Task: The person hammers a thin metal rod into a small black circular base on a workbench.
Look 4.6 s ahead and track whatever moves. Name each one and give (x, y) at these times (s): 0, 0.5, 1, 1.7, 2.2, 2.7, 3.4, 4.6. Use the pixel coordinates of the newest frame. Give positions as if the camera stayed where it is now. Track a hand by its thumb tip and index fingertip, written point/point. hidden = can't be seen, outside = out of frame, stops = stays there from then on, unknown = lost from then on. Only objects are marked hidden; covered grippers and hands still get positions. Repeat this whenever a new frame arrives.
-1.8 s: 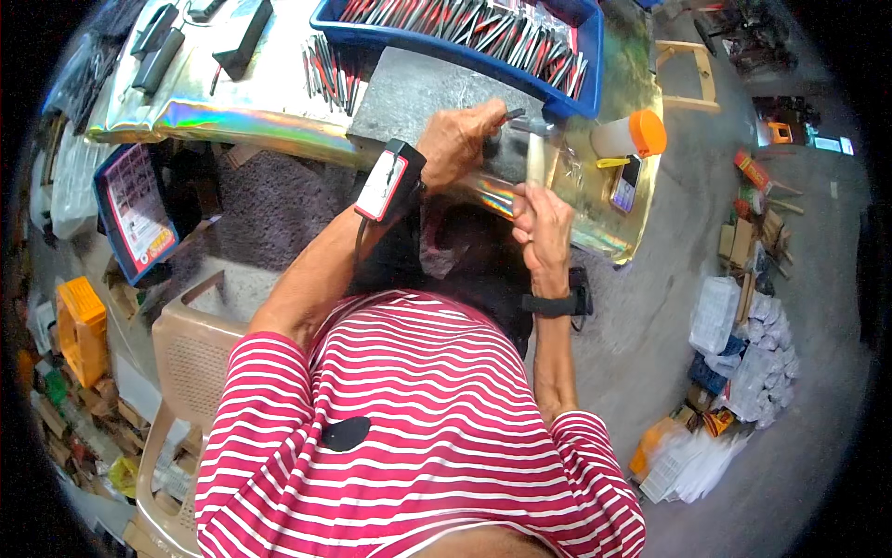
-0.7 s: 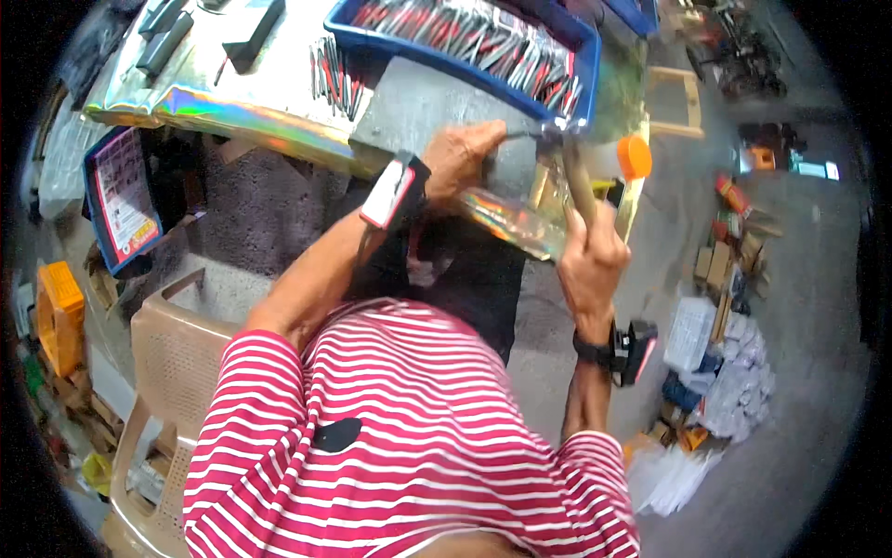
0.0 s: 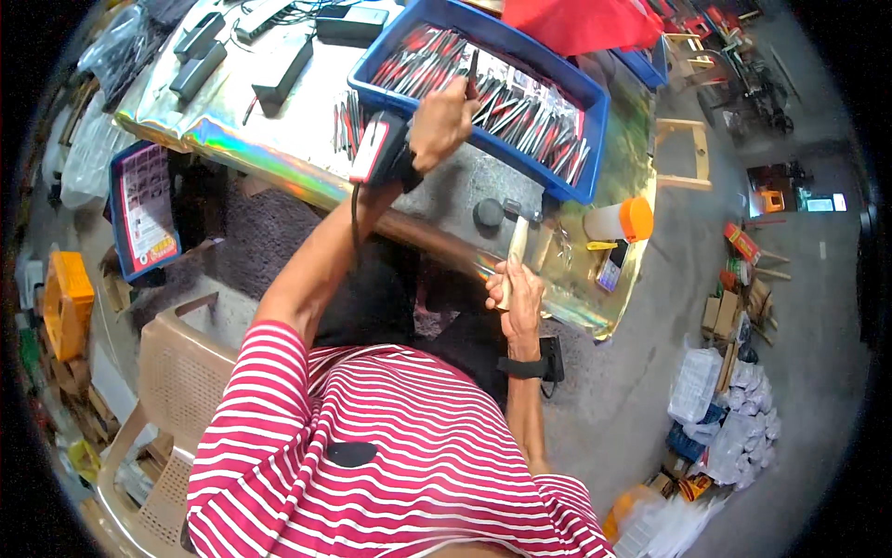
thin red and black metal rod: hidden hidden hidden hidden hidden (321, 141) (315, 135) (411, 183)
left hand: (477, 104)/(473, 98) (451, 87)/(442, 89) (337, 130)/(328, 127) (336, 126)/(326, 123) (335, 129)/(323, 120) (329, 134)/(322, 123) (331, 144)/(331, 139) (424, 191)/(431, 186)
right hand: (517, 258)/(500, 267) (515, 261)/(495, 270) (531, 260)/(501, 270) (541, 277)/(532, 277) (573, 267)/(572, 266) (569, 264)/(572, 265) (567, 265)/(571, 266) (559, 265)/(564, 269)

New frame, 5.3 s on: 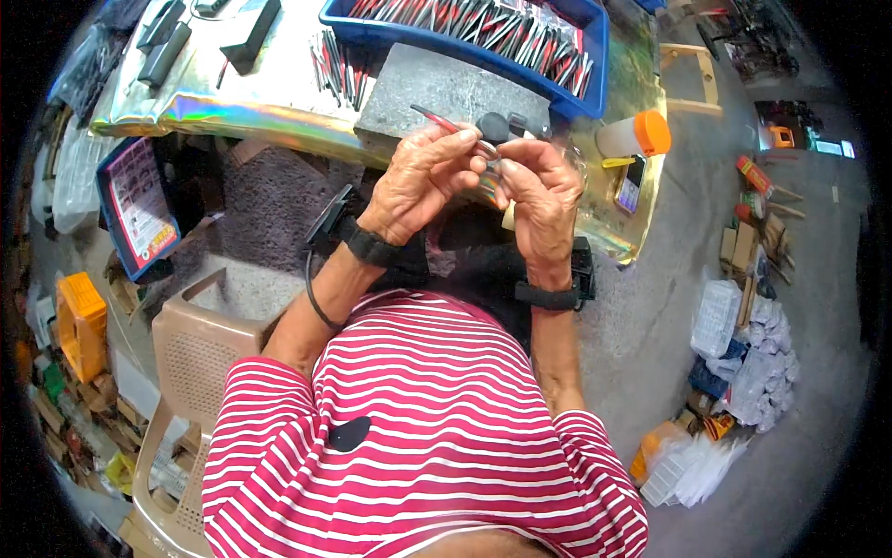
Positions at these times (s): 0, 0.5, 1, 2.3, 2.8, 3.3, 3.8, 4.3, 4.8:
wooden-handled hammer: (524, 165) (524, 165) (524, 165) (524, 165) (548, 156) (757, 198) (667, 168) (551, 160) (523, 169)
thin red and black metal rod: (454, 130) (452, 127) (468, 124) (498, 106) (511, 119) (511, 121) (517, 120) (512, 98) outside
left hand: (466, 133)/(477, 133) (471, 137)/(478, 144) (489, 150)/(488, 147) (488, 121)/(497, 110) (498, 134)/(506, 124) (498, 135)/(513, 119) (503, 132)/(511, 120) (503, 117)/(508, 104) (446, 9)/(440, 7)
right hand: (509, 161)/(504, 150) (509, 163)/(506, 153) (503, 170)/(505, 161) (539, 189)/(533, 190) (543, 181)/(529, 192) (682, 213)/(677, 200) (615, 196)/(625, 194) (547, 180)/(531, 190) (522, 180)/(502, 194)

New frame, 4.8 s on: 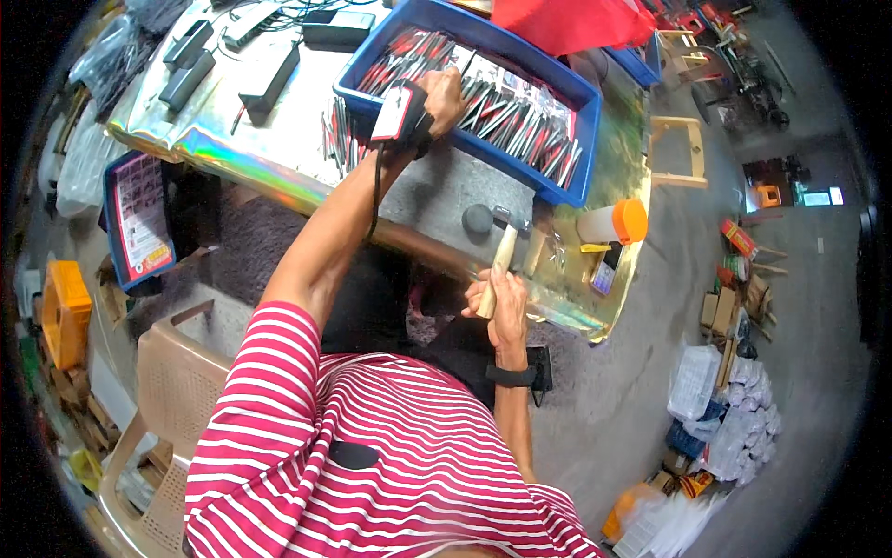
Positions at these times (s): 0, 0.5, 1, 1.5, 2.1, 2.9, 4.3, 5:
thin red and black metal rod: hidden hidden hidden hidden (328, 151) (333, 158) (364, 192) (422, 218)
left hand: (452, 89)/(446, 85) (428, 78)/(419, 77) (336, 112)/(334, 110) (362, 152)/(349, 143) (349, 154)/(338, 139) (335, 173)/(339, 157) (373, 209)/(374, 188) (444, 234)/(443, 220)
right hand: (501, 265)/(483, 276) (501, 266)/(483, 275) (516, 263)/(488, 273) (525, 274)/(503, 279) (526, 283)/(508, 286) (567, 274)/(566, 271) (572, 263)/(568, 268) (516, 246)/(511, 241)

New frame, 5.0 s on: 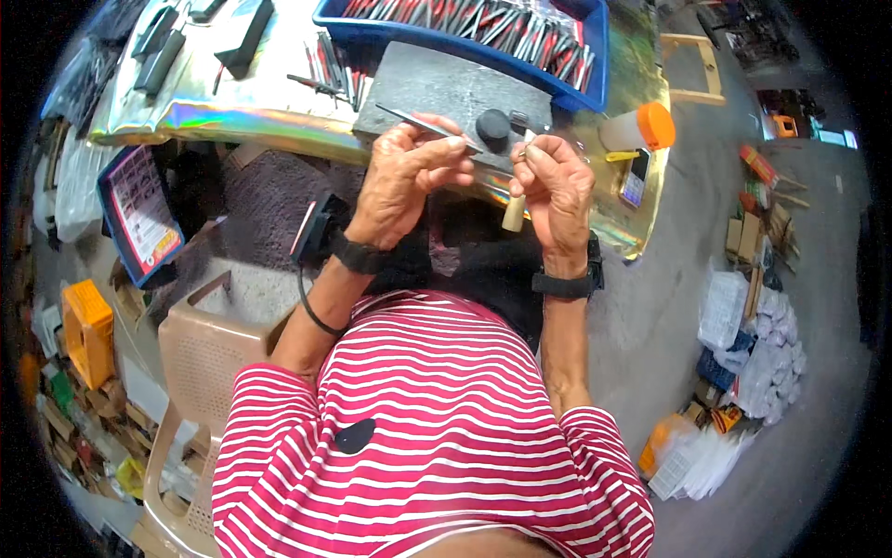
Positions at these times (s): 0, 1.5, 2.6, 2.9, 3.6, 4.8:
thin red and black metal rod: (429, 127) (439, 147) (438, 129) (464, 108) (477, 94) (507, 112)
left hand: (457, 140)/(454, 128) (454, 154)/(460, 144) (467, 147)/(470, 146) (485, 125)/(484, 124) (494, 114)/(491, 113) (499, 127)/(504, 115)
right hand: (540, 148)/(534, 143) (490, 173)/(484, 158) (489, 169)/(495, 162) (493, 161)/(501, 145) (548, 188)/(558, 176) (527, 180)/(521, 185)

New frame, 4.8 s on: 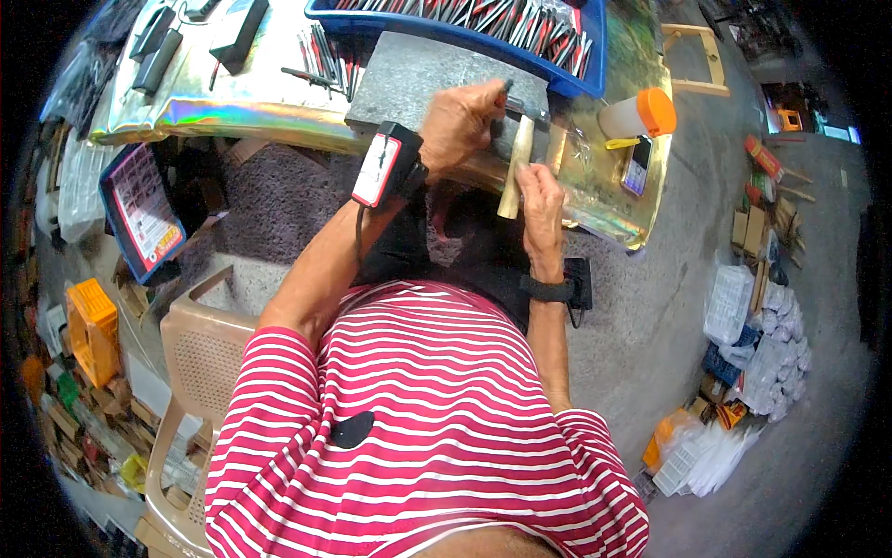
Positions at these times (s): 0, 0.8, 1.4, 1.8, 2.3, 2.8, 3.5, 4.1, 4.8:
wooden-handled hammer: (520, 156) (616, 122) (712, 165) (565, 123) (507, 148) (501, 153) (517, 148) stops
thin red and black metal rod: (500, 98) (505, 104) (509, 105) (512, 104) outside hidden hidden hidden hidden
thin red and black metal rod: (312, 78) (312, 78) (312, 78) (312, 78) (312, 78) (312, 78) (318, 78) (309, 82) (296, 88)
left hand: (493, 113)/(497, 101) (498, 115)/(500, 105) (502, 115)/(507, 103) (501, 118)/(507, 106) (455, 17)/(441, 7) (430, 1)/outside (338, 74)/(333, 71) (322, 84)/(307, 80) (306, 93)/(300, 89)
right hand: (523, 167)/(518, 172) (620, 168)/(611, 167) (647, 192)/(655, 178) (580, 162)/(577, 177) (530, 158)/(509, 173) (531, 162)/(509, 175) (558, 179)/(531, 188) (595, 175)/(592, 172) (593, 167)/(593, 168)

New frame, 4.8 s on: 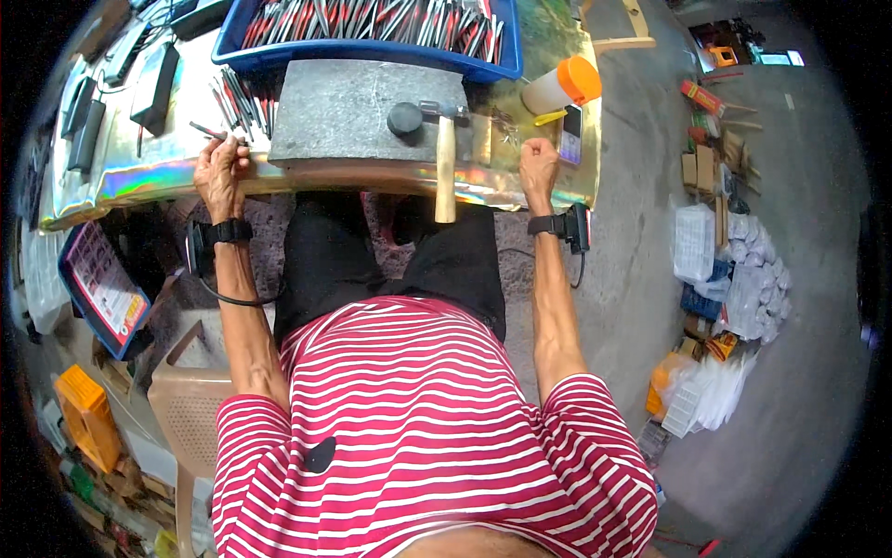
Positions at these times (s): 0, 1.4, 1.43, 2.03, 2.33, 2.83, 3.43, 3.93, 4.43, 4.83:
thin red and black metal rod: (219, 135) (212, 147) (216, 145) (319, 130) (352, 133) (361, 139) (338, 140) (358, 125) (377, 90) (385, 93)
left hand: (230, 137)/(223, 134) (229, 147)/(231, 140) (233, 146)/(234, 140) (344, 139)/(343, 129) (372, 137)/(378, 127) (374, 141)/(384, 128) (383, 145)/(391, 135) (388, 134)/(395, 129) (403, 101)/(403, 101) (402, 105)/(402, 105)
right hand: (527, 146)/(527, 147) (527, 147)/(530, 154) (528, 147)/(531, 154) (507, 138)/(507, 135) (432, 135)/(428, 138) (422, 142)/(423, 146) (418, 150)/(420, 154) (418, 156)/(412, 143) (467, 162)/(458, 145) (496, 183)/(489, 172)

